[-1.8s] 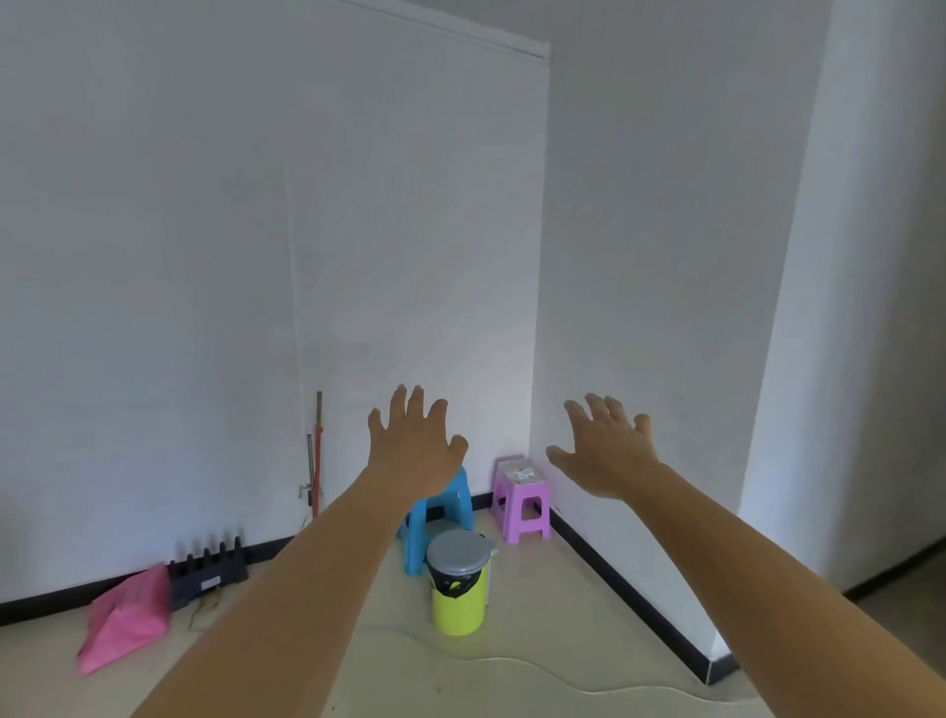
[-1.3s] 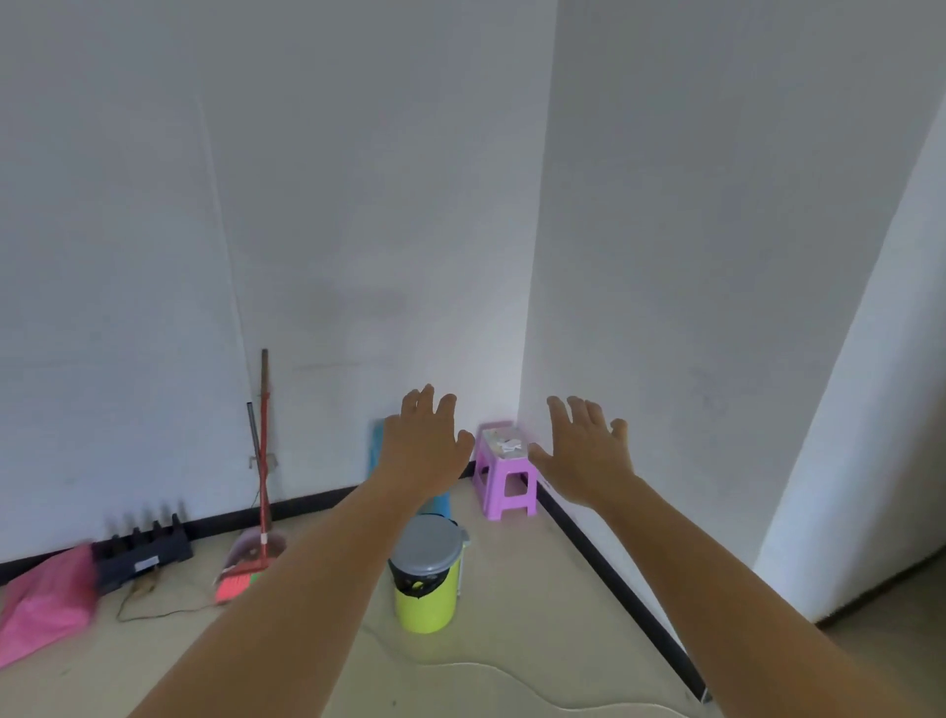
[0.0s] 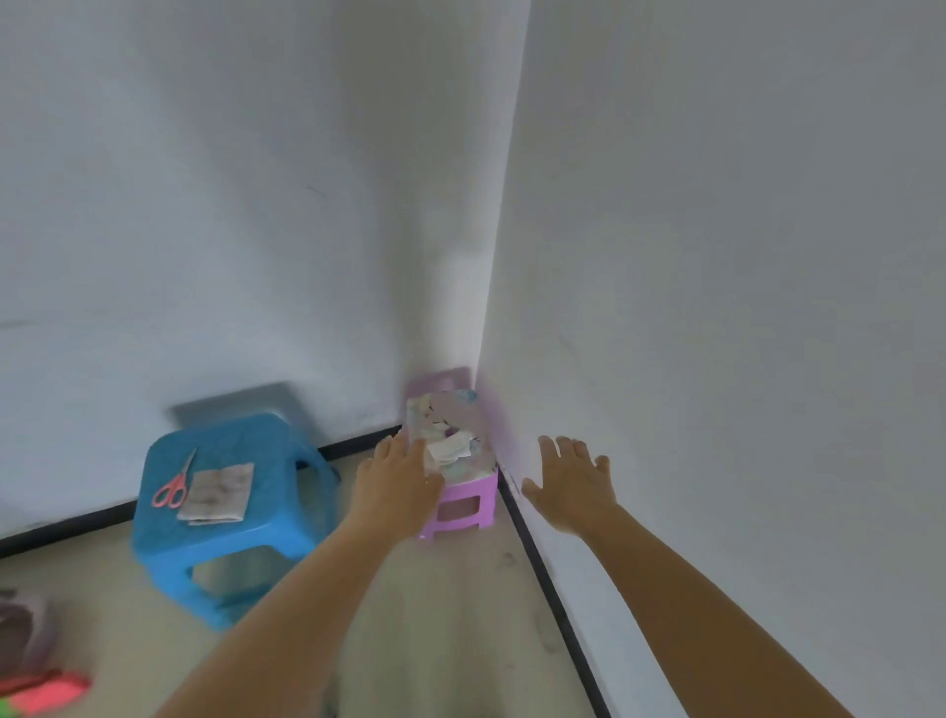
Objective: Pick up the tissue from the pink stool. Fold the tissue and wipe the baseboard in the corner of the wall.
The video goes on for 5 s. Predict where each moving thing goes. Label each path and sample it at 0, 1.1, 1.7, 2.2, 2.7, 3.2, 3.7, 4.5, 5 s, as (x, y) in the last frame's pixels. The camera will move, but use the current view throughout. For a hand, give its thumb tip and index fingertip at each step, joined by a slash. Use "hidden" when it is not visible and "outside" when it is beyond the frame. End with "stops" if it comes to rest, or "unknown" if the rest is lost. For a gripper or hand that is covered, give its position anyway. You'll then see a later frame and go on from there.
white tissue: (451, 447) (451, 447) (513, 447) outside hidden hidden hidden hidden hidden
left hand: (435, 466)/(423, 436) (430, 463)/(423, 440) (479, 445)/(485, 437) outside unknown
right hand: (527, 475)/(543, 435) (464, 452)/(461, 440) (513, 456)/(520, 467) outside unknown

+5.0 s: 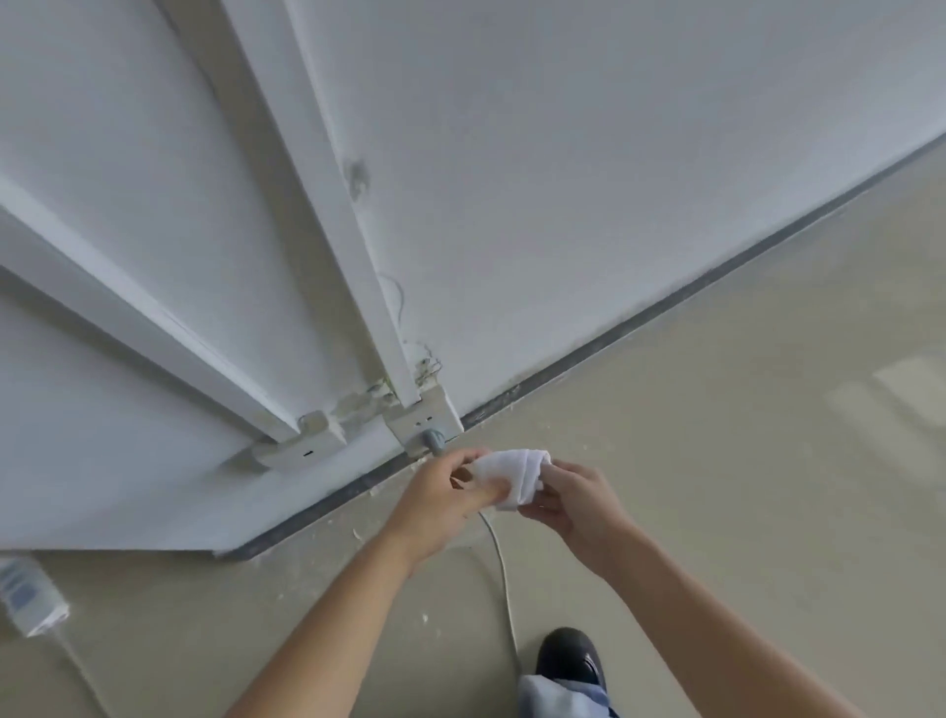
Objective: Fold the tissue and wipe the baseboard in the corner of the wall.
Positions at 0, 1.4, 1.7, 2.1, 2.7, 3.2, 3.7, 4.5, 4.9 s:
white tissue: (511, 475) (313, 562) (259, 588) (240, 569) (242, 567) (255, 577) (291, 541) (246, 567) (293, 545)
left hand: (510, 483)/(500, 455) (235, 555)/(221, 557) (230, 541)/(224, 547) (228, 542)/(216, 556) (229, 542)/(211, 561) (230, 542)/(210, 568) (229, 541)/(222, 547) stops
right hand: (527, 466)/(511, 477) (314, 553)/(312, 550) (253, 599)/(259, 593) (240, 570)/(243, 562) (243, 575)/(237, 569) (262, 583)/(248, 583) (297, 552)/(287, 541) (249, 571)/(245, 569) (299, 555)/(288, 548)

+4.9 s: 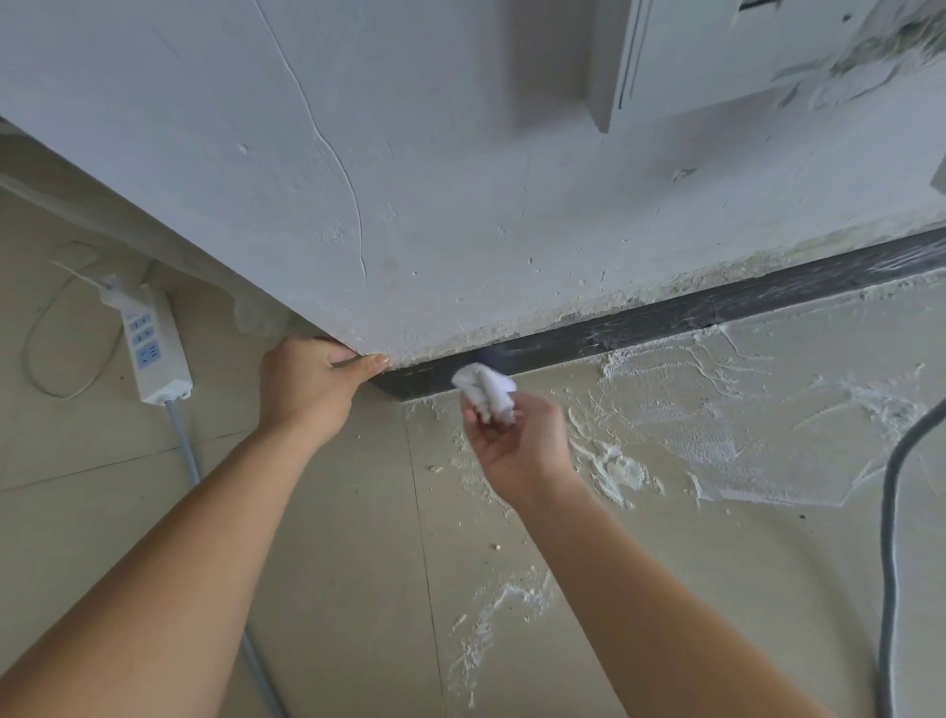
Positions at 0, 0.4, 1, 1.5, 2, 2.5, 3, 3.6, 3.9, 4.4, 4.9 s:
white tissue: (485, 391) (495, 370) (509, 383) (693, 354) (644, 336) (543, 396) (732, 323) (738, 316) (707, 420) outside (752, 351)
left hand: (384, 350)/(376, 349) (382, 347)/(374, 365) (452, 336)/(359, 348) (450, 338)/(366, 353) (452, 340)/(375, 354) (453, 340)/(376, 359) (453, 341)/(375, 358) (456, 339)/(356, 363) (629, 352)/(578, 367) (708, 292)/(674, 302) (688, 282)/(638, 300)
right hand: (489, 413)/(475, 394) (508, 399)/(471, 362) (517, 393)/(498, 390) (688, 377)/(671, 358) (656, 350)/(616, 325) (548, 401)/(536, 403) (735, 339)/(741, 330) (757, 323)/(745, 316) (719, 412)/(705, 417) outside (767, 352)/(777, 361)

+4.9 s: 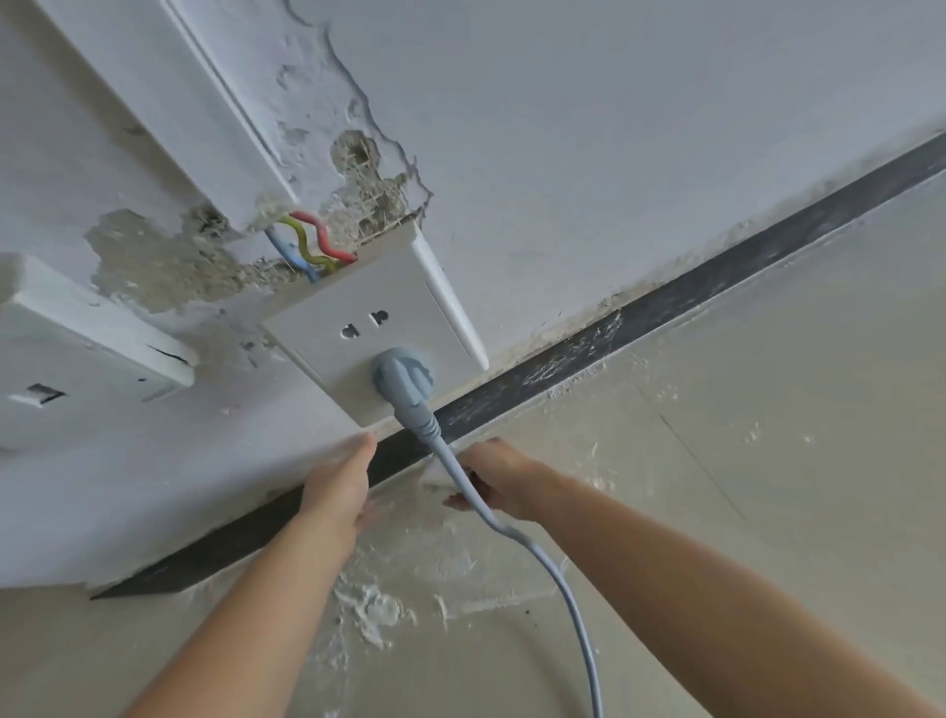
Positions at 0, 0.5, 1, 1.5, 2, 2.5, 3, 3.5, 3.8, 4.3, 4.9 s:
white tissue: (442, 477) (477, 412) (426, 453) (509, 423) (451, 429) (534, 408) (628, 345) (598, 339) (557, 382) (582, 373) (670, 397)
left hand: (372, 435)/(357, 449) (364, 437)/(359, 462) (373, 435)/(382, 462) (370, 432)/(380, 463) (367, 431)/(377, 466) (363, 430)/(382, 461) (363, 431)/(383, 458) (370, 430)/(385, 461) (372, 430)/(389, 460) (412, 491)/(414, 510) (698, 656)/(656, 641)
right hand: (461, 472)/(457, 483) (492, 427)/(457, 412) (443, 449)/(423, 452) (518, 429)/(500, 423) (468, 444)/(438, 434) (550, 412)/(529, 408) (635, 358)/(624, 347) (613, 351)/(582, 337) (579, 384)/(566, 377) (595, 367)/(591, 361) (677, 381)/(679, 386)

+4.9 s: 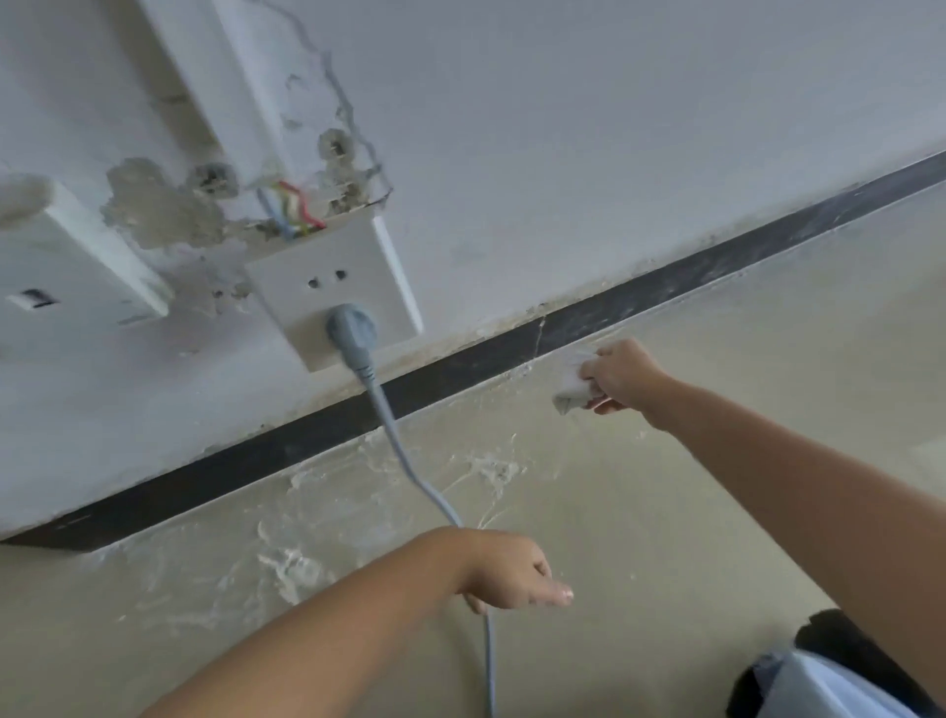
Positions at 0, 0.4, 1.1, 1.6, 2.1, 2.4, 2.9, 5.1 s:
white tissue: (576, 388) (562, 383) (484, 367) (455, 377) (610, 315) (535, 352) (632, 312) (679, 304)
left hand: (572, 587)/(545, 587) (534, 250)/(576, 210) (533, 251)/(584, 189) (534, 212)/(593, 192) (540, 242)/(592, 194) (544, 254)/(599, 200) (541, 262)/(592, 202) (547, 260)/(588, 202)
right hand: (583, 376)/(583, 379) (574, 375)/(564, 378) (505, 375)/(475, 373) (464, 391)/(453, 377) (617, 335)/(606, 317) (543, 353)/(531, 355) (633, 325)/(632, 317) (683, 304)/(679, 303)

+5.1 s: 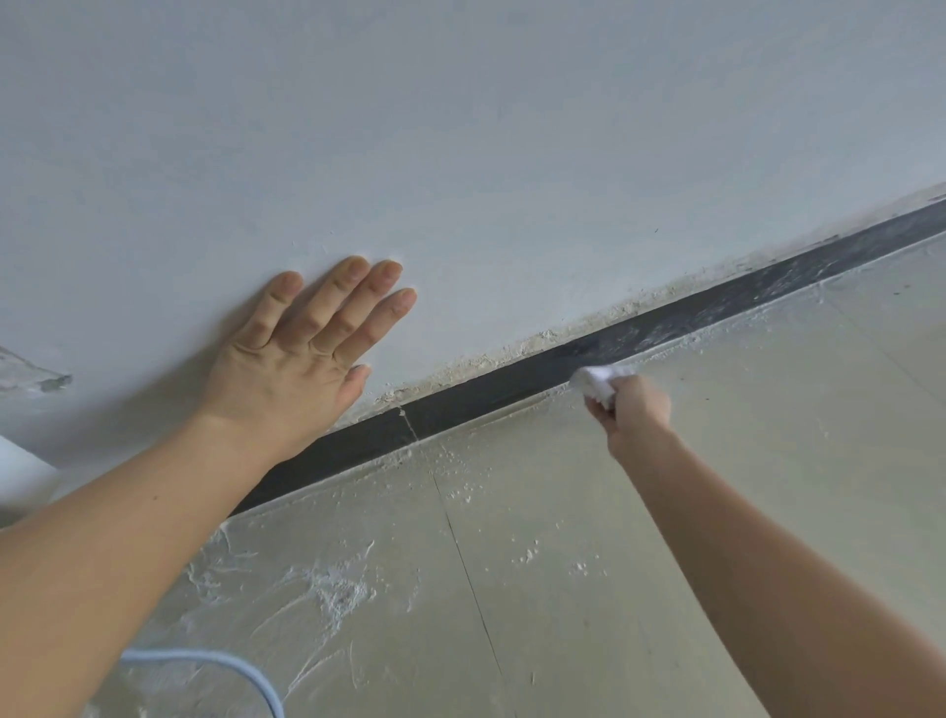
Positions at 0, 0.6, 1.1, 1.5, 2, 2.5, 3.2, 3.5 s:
white tissue: (599, 382) (585, 364) (581, 411) (572, 394) (626, 338) (603, 365) (699, 322) (651, 346)
left hand: (371, 350)/(405, 283) (389, 368)/(426, 284) (552, 287)/(612, 204) (633, 228)/(701, 140) (613, 239)/(673, 151) (614, 242)/(675, 159) (623, 234)/(693, 159) (617, 233)/(690, 159)
right hand: (600, 385)/(603, 377) (599, 358)/(600, 349) (587, 397)/(583, 388) (581, 385)/(572, 382) (646, 361)/(618, 335) (617, 378)/(596, 371) (711, 336)/(706, 320) (661, 354)/(659, 346)

